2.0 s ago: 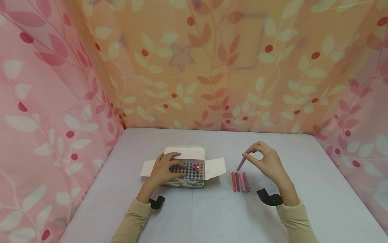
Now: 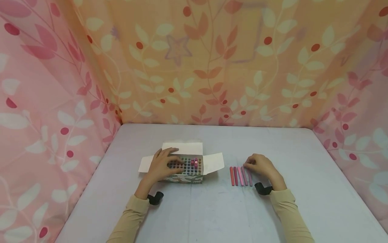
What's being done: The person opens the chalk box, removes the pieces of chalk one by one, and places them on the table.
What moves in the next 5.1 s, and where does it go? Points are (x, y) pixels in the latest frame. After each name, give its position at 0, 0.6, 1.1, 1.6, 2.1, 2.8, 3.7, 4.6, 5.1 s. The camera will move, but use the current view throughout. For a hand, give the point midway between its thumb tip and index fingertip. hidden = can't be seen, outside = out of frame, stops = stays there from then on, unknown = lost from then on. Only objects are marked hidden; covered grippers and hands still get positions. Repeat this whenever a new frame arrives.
dark pink chalk stick: hidden hidden hidden (193, 161) (193, 160) (192, 160) (207, 153) (241, 154) (254, 167)
right hand: (245, 166) (228, 151) (201, 156) (191, 164) (190, 164) (190, 161) (209, 147) (244, 146) (254, 158)

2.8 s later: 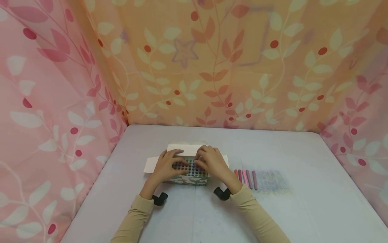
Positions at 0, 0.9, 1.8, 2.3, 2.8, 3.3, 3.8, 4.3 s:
dark pink chalk stick: (197, 161) (213, 154) (246, 156) (259, 169) (263, 180) stops
right hand: (195, 162) (214, 148) (249, 148) (259, 161) (261, 170) (256, 171) (255, 171) (251, 164)

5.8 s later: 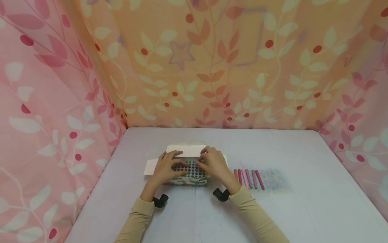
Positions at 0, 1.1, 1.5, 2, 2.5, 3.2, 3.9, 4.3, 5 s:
purple chalk stick: (199, 161) (198, 162) (204, 155) (225, 153) (246, 153) (264, 166) (266, 179) (265, 179) (263, 179)
right hand: (196, 164) (198, 158) (208, 151) (229, 149) (251, 149) (267, 158) (265, 171) (263, 173) (259, 164)

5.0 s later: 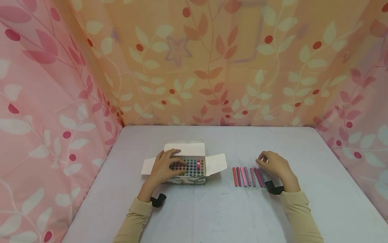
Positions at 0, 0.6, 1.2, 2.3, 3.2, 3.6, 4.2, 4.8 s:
dark magenta chalk stick: hidden hidden hidden (199, 159) (199, 160) (199, 157) (209, 152) (233, 149)
right hand: (258, 162) (241, 154) (211, 156) (198, 162) (198, 162) (199, 157) (210, 147) (234, 143)

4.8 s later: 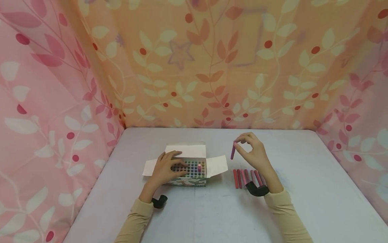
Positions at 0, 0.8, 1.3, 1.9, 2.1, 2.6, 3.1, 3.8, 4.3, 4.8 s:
dark magenta chalk stick: (233, 151) (259, 162) (266, 168) (268, 179) stops
right hand: (235, 145) (260, 155) (267, 159) (266, 171) (265, 171) (264, 171) (256, 161) (232, 158) (205, 166) (199, 173)

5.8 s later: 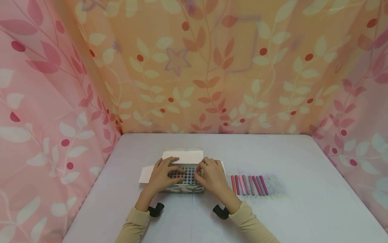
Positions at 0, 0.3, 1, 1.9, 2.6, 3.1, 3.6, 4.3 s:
raspberry pink chalk stick: (196, 173) (197, 171) (215, 158) (269, 169) (275, 184) (272, 185) stops
right hand: (196, 173) (196, 169) (218, 154) (272, 161) (276, 175) (271, 178) (268, 178) (258, 165)

